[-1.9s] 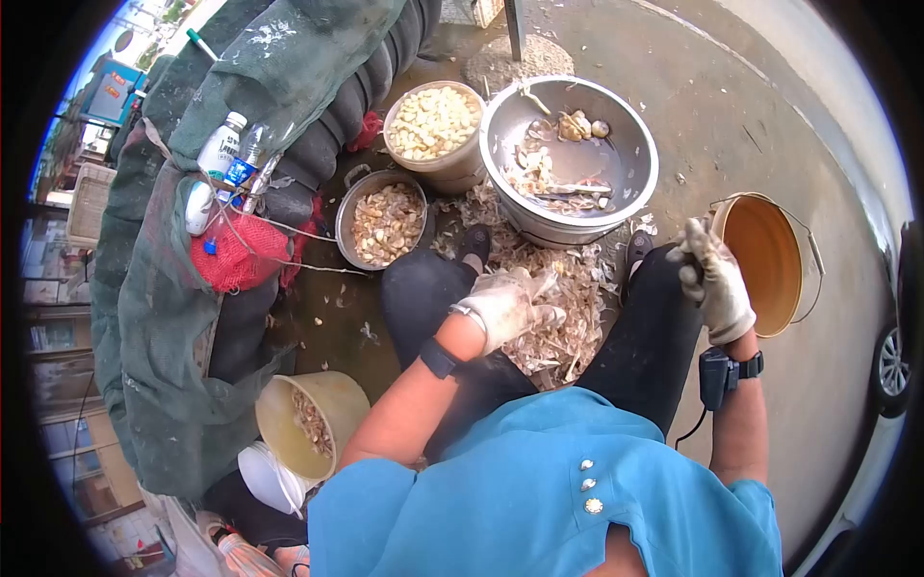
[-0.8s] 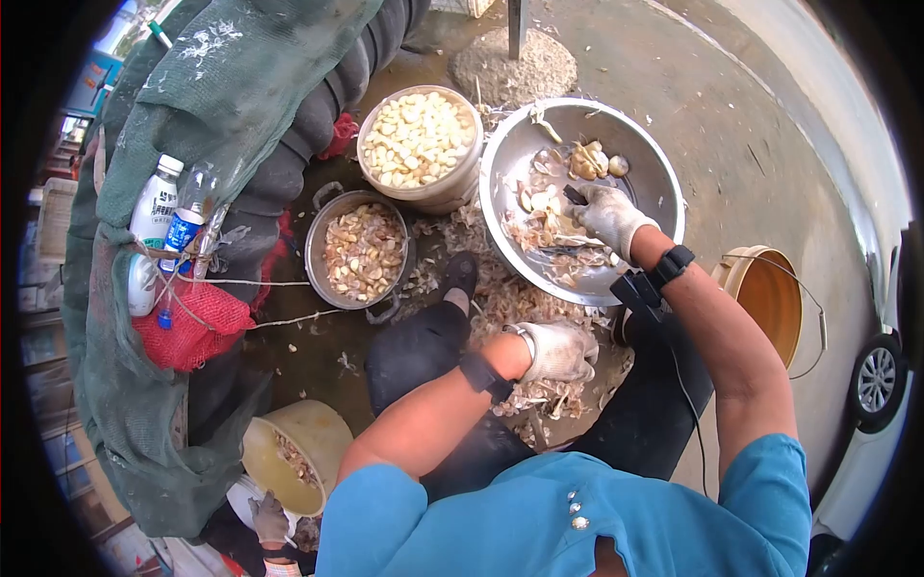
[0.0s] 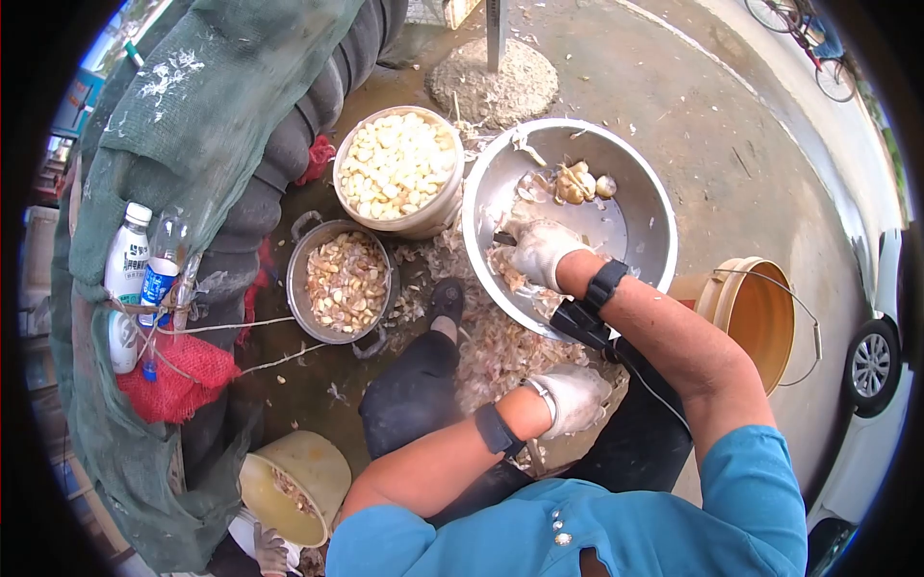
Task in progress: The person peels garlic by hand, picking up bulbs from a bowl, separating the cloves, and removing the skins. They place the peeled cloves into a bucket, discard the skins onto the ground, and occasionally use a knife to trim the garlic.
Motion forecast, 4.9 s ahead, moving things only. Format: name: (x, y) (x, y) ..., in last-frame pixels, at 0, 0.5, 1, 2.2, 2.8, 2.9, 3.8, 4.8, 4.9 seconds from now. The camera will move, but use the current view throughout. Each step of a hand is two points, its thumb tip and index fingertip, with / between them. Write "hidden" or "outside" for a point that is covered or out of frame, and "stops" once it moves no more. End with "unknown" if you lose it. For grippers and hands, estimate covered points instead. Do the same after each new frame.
small dark paring knife: (505, 238) (502, 235) (525, 222) (525, 270) (563, 288) (576, 295) (578, 432) (593, 482) (596, 489)
cluster of garlic cloves: hidden hidden hidden (517, 287) (552, 314) (560, 321) (546, 447) (576, 484) (575, 490)
left hand: (591, 414)/(594, 401) (594, 411)/(592, 401) (598, 409)/(593, 400) (597, 409)/(592, 402) (591, 410)/(598, 401) (579, 398)/(589, 391) (533, 464)/(551, 442) (571, 513)/(577, 489) (553, 510)/(561, 490)
right hand: (498, 259)/(506, 235) (496, 265)/(508, 262) (515, 248)/(532, 255) (523, 291)/(533, 305) (561, 317)/(548, 301) (573, 325)/(554, 302) (561, 461)/(559, 427) (600, 465)/(570, 473) (605, 470)/(577, 479)

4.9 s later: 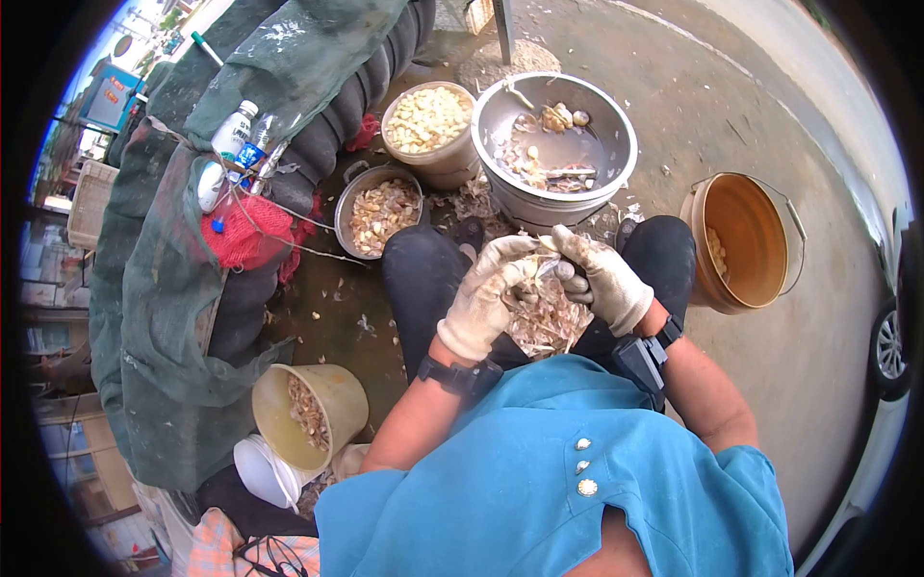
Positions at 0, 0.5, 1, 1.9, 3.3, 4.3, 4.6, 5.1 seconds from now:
small dark paring knife: (564, 260) (556, 267) (546, 270) (540, 266) (543, 290) hidden hidden hidden
cluster of garlic cloves: (543, 251) (528, 262) (527, 268) (528, 261) (532, 287) (533, 299) (528, 307) (527, 290)
left hand: (524, 264)/(531, 251) (519, 265)/(527, 254) (522, 266)/(531, 261) (522, 253)/(544, 255) (522, 299)/(533, 280) (534, 323)/(541, 314) (529, 334)/(536, 333) (532, 317)/(535, 311)
right hand: (564, 230)/(546, 249) (554, 250)/(541, 272) (557, 278)/(551, 285) (548, 267)/(532, 267) (548, 293)/(549, 292) (524, 301)/(540, 293) (515, 311)/(527, 312) (521, 301)/(541, 308)

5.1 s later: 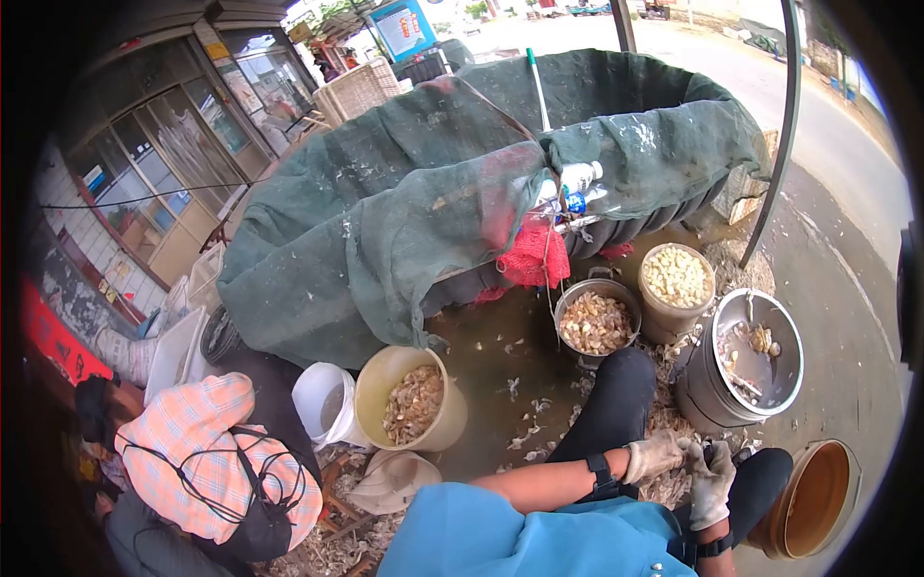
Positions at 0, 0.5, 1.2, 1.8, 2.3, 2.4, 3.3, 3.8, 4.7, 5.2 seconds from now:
small dark paring knife: hidden hidden (754, 437) (770, 452) (727, 441) (726, 440) (711, 445) hidden hidden (719, 450)
cluster of garlic cloves: (684, 447) (694, 444) (724, 440) (710, 434) (708, 438) (714, 435) (705, 433) stops
left hand: (673, 467)/(678, 465) (694, 449)/(697, 454) (719, 423)/(720, 437) (717, 410)/(726, 425) (713, 426)/(721, 432) (715, 428)/(725, 433) (709, 433)/(713, 434) (701, 439)/(700, 439) (720, 441)/(720, 454) (709, 412)/(718, 429)
right hand: (695, 447)/(702, 459) (724, 436)/(717, 438) (749, 432)/(739, 443) (761, 450)/(758, 450) (717, 439)/(710, 433) (716, 441)/(711, 438) (713, 456)/(714, 444) (708, 454)/(705, 456) (684, 457)/(685, 450) (727, 446)/(710, 447)

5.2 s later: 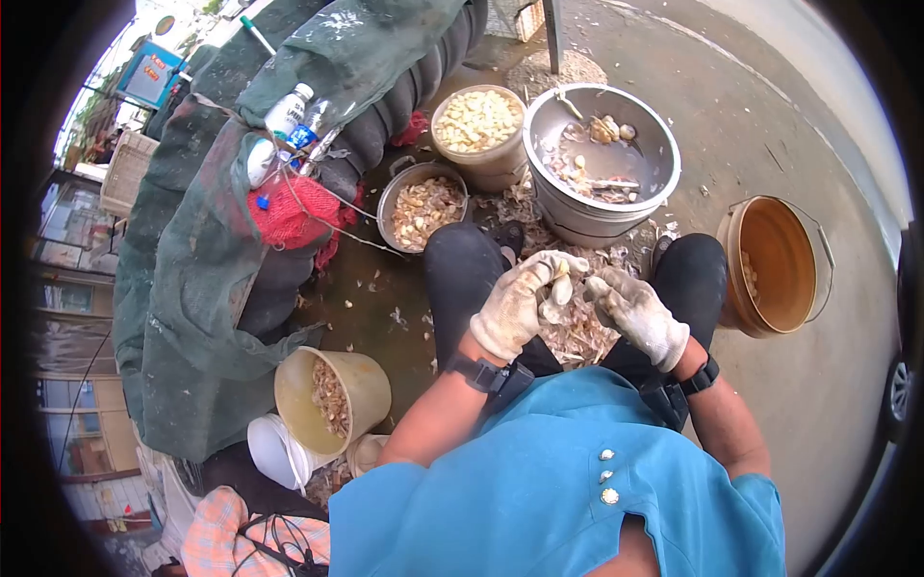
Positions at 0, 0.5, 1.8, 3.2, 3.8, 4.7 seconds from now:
left hand: (550, 259)/(579, 269) (563, 269)/(580, 271) (565, 271)/(580, 276) (558, 273)/(572, 283) (588, 277)/(596, 297) (587, 304)/(591, 289)

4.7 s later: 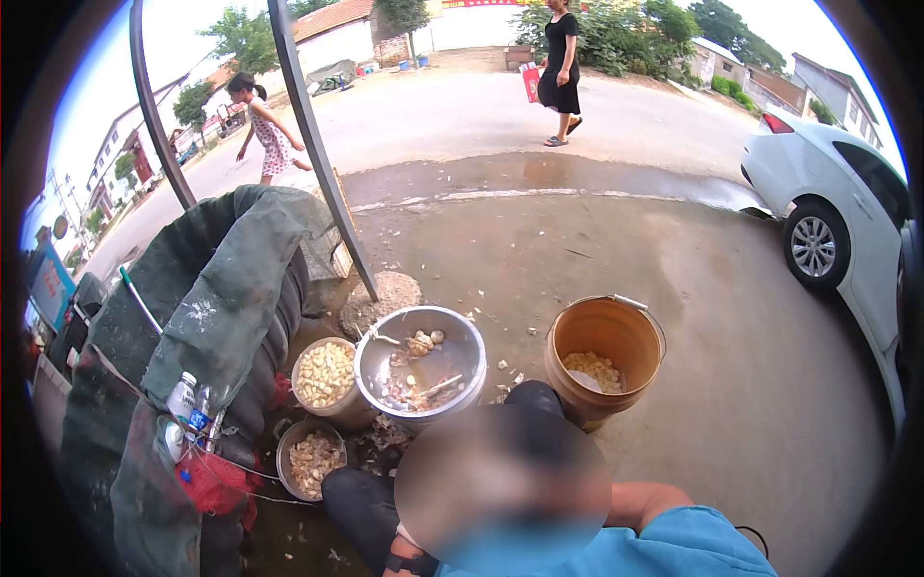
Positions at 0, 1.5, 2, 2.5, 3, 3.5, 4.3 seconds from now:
cluster of garlic cloves: hidden (423, 474) (432, 473) (431, 468) (432, 472) (427, 474) (440, 463)
left hand: (446, 486)/(447, 474) (410, 471)/(421, 473) (421, 475)/(435, 467) (425, 475)/(432, 466) (415, 475)/(426, 469) (422, 470)/(431, 469) (432, 465)/(440, 464)
right hand: (440, 475)/(444, 470) (438, 454)/(434, 463) (436, 470)/(428, 464) (440, 471)/(434, 463) (442, 465)/(442, 477) (442, 476)/(450, 468) (452, 454)/(444, 461)

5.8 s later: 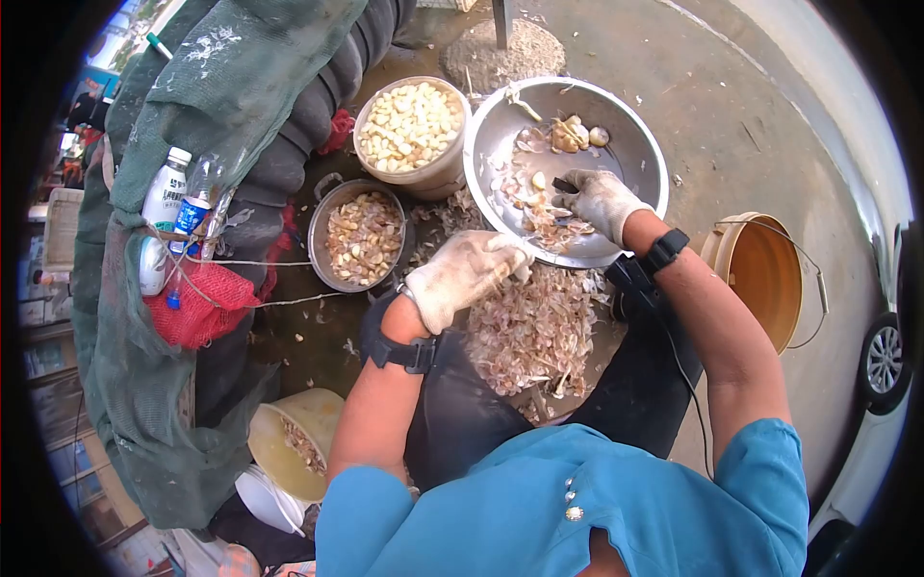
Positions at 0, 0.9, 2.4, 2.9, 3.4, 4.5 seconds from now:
small dark paring knife: (564, 186) (556, 169) (555, 162) (548, 176) stops
left hand: (525, 261)/(525, 266) (488, 159)/(489, 163) (532, 164)/(534, 158) (536, 181)/(538, 160) (539, 174)/(537, 165) (534, 155)/(545, 168)
right hand: (556, 201)/(561, 187) (550, 180)/(554, 172) (568, 165)/(558, 185) (557, 180)/(546, 181) stops

